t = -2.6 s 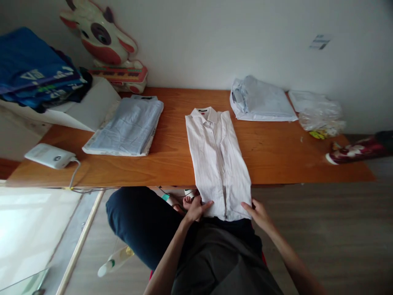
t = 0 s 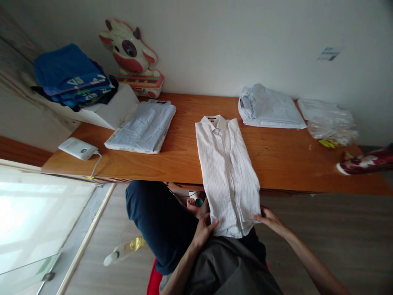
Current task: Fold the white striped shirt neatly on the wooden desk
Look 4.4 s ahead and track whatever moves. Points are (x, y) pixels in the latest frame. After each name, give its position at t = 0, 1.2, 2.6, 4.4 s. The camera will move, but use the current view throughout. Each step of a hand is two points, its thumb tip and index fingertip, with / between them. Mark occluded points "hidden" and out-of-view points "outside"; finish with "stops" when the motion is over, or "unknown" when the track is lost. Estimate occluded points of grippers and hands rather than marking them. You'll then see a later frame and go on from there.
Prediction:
left hand: (221, 220)/(219, 215) (231, 227)/(231, 223) (261, 220)/(259, 215) unknown
right hand: (254, 217)/(249, 207) (250, 212)/(247, 208) (255, 217)/(250, 215) (256, 221)/(253, 217)

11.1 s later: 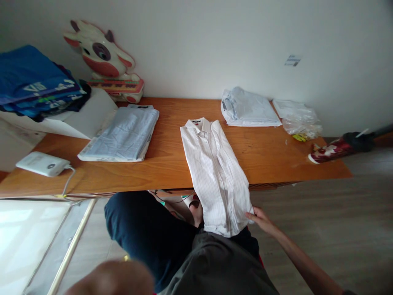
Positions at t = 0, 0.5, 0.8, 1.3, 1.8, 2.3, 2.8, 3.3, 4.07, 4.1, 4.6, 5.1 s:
white striped shirt: (217, 175) (216, 176) (216, 176) (214, 176) (215, 183) (215, 177) (217, 177) (215, 181) (209, 173) (210, 174) (206, 155) (204, 149)
right hand: (245, 214)/(242, 212) (242, 220)/(239, 206) (237, 218)/(242, 200) (230, 220)/(224, 208) (205, 139)/(205, 131) (214, 130)/(212, 129) (211, 131)/(208, 128) (212, 164)/(209, 150) (198, 155)/(201, 140) (197, 156)/(200, 140) (190, 137)/(193, 123) (224, 158)/(214, 153)

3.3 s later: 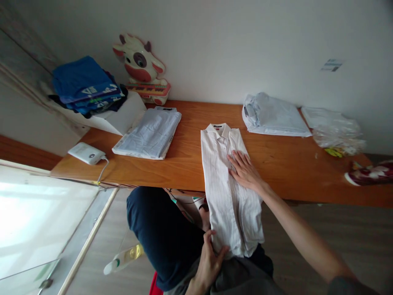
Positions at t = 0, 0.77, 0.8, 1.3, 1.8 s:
white striped shirt: (232, 188) (227, 180) (227, 181) (224, 161) (224, 155)
left hand: (224, 247)/(215, 233) (213, 232)/(216, 224) (213, 232)/(216, 225) (207, 201)/(208, 200) (194, 198)/(195, 199)
right hand: (230, 171)/(227, 156) (216, 160)/(220, 145) (215, 161)/(219, 145) (209, 141)/(213, 128) (243, 167)/(233, 161)

